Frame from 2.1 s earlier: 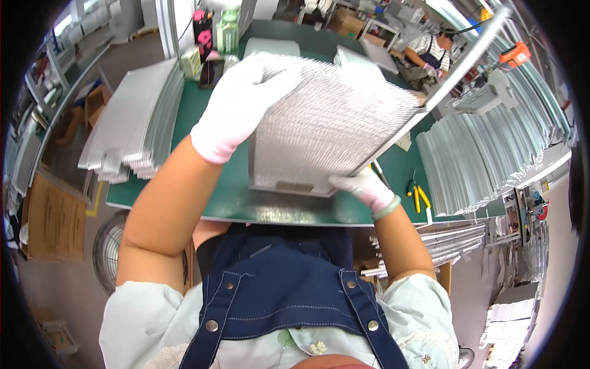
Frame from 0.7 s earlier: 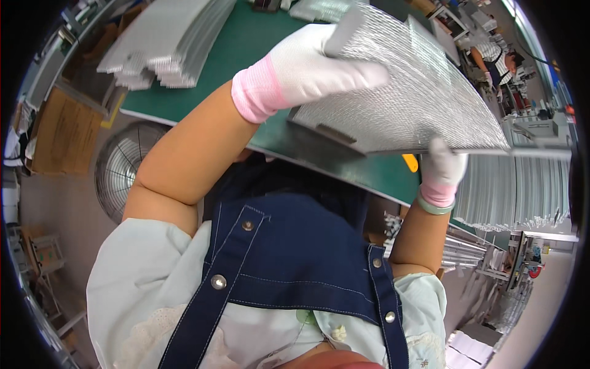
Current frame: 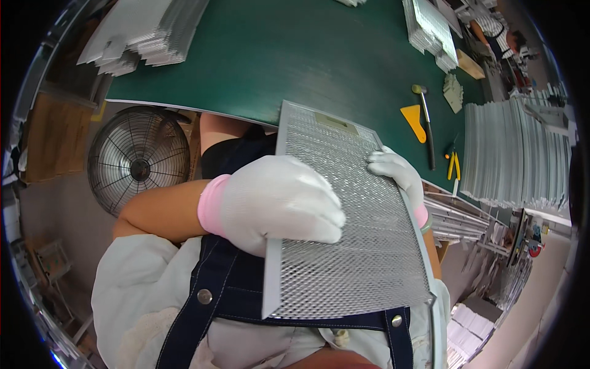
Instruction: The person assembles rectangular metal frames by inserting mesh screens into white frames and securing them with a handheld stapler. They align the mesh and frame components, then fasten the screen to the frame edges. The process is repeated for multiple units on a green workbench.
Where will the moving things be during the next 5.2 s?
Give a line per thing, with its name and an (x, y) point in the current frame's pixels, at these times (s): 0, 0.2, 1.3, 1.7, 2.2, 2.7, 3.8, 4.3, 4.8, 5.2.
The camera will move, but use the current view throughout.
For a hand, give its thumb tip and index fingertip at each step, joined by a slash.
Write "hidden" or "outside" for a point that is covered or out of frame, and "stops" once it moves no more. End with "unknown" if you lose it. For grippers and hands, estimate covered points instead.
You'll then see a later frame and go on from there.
framed metal mesh filter: (348, 212) (428, 100) (419, 50) (432, 78) (377, 116) (382, 115) (380, 116) (375, 120) (378, 119) (341, 93)
left hand: (304, 241)/(332, 231) (386, 98)/(403, 81) (385, 12)/outside (416, 51)/(415, 37) (382, 71)/(375, 65) (381, 48)/(381, 31) (382, 65)/(382, 37) (375, 62)/(370, 35) (369, 60)/(372, 29) (317, 19)/(311, 8)
right hand: (377, 181)/(372, 166) (395, 143)/(398, 120) (488, 70)/(499, 42) (503, 108)/(513, 70) (431, 95)/(428, 77) (433, 99)/(431, 82) (434, 96)/(438, 76) (393, 68)/(406, 68) (402, 73)/(412, 51) (412, 133)/(423, 128)

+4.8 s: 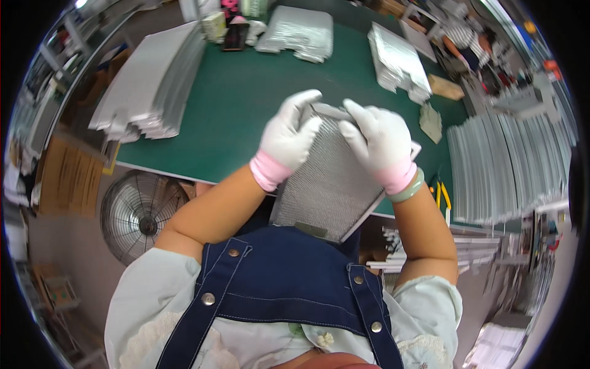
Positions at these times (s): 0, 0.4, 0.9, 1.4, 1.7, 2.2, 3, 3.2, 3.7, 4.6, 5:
framed metal mesh filter: (332, 175) (317, 150) (320, 157) (317, 158) (313, 160) (312, 167) (318, 153) (342, 110) (344, 98) (341, 95) (336, 89)
yellow plastic scraper: (388, 161) (387, 160) (384, 162) (340, 127) (323, 107) (306, 100) (379, 163) (383, 167) (387, 168) (388, 180) (388, 180)
small mallet with black handle: (401, 154) (401, 154) (401, 154) (401, 154) (401, 154) (401, 154) (401, 154) (401, 154) (401, 154) (435, 160) (437, 162)
left hand: (318, 121)/(316, 92) (286, 83)/(281, 73) (294, 98)/(288, 86) (302, 103)/(292, 85) (301, 105)/(291, 85) (304, 106)/(292, 87) (289, 95)/(283, 79) (295, 46)/(289, 19) (366, 168)/(382, 171) (385, 183)/(379, 154) (383, 179)/(376, 153)
right hand: (347, 126)/(354, 102) (391, 175)/(402, 167) (385, 176)/(393, 171) (352, 143)/(354, 135) (325, 123)/(334, 112) (306, 116)/(315, 107) (371, 181)/(382, 171) (370, 182)/(382, 170) (386, 177)/(394, 168) (438, 170)/(443, 155) (444, 170)/(445, 152)

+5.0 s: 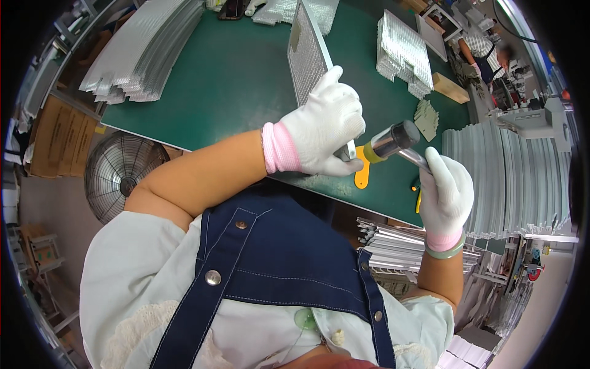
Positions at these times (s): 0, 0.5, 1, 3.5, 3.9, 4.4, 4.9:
framed metal mesh filter: (312, 63) (313, 70) (343, 66) (354, 88) (354, 78) (271, 130) (347, 201)
small mallet with black handle: (413, 157) (415, 164) (386, 141) (408, 186) stops
orange electric screwdriver with gray screw feeder: (537, 115) (537, 115) (537, 115) (488, 104) (491, 103) (494, 126) (481, 149)
left hand: (352, 166)/(347, 136) (357, 164)/(346, 135) (365, 165)/(361, 139) (407, 162)/(392, 143) (395, 158)/(399, 141) (269, 81)/(255, 65) (329, 155)/(336, 135)
right hand: (424, 169)/(426, 148) (440, 170)/(428, 151) (399, 152)/(400, 142) (530, 85)/(515, 81) (547, 108)/(536, 89) (556, 129)/(549, 123) (531, 141)/(529, 143)

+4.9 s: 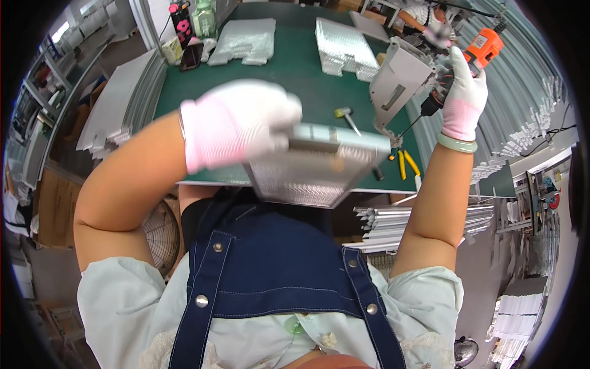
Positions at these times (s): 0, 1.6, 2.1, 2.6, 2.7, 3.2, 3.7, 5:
framed metal mesh filter: (309, 166) (343, 186) (340, 182) (341, 185) (338, 183) (337, 176) outside hidden
orange electric screwdriver with gray screw feeder: (419, 83) hidden hidden (405, 88) (398, 82) (390, 55) (440, 7) (440, 7)
left hand: (278, 133)/(279, 117) (324, 175)/(319, 162) (325, 168)/(319, 159) (332, 168)/(322, 157) (332, 165)/(322, 154) (318, 156)/(320, 147) (198, 84)/(215, 58) (126, 93)/(117, 81)

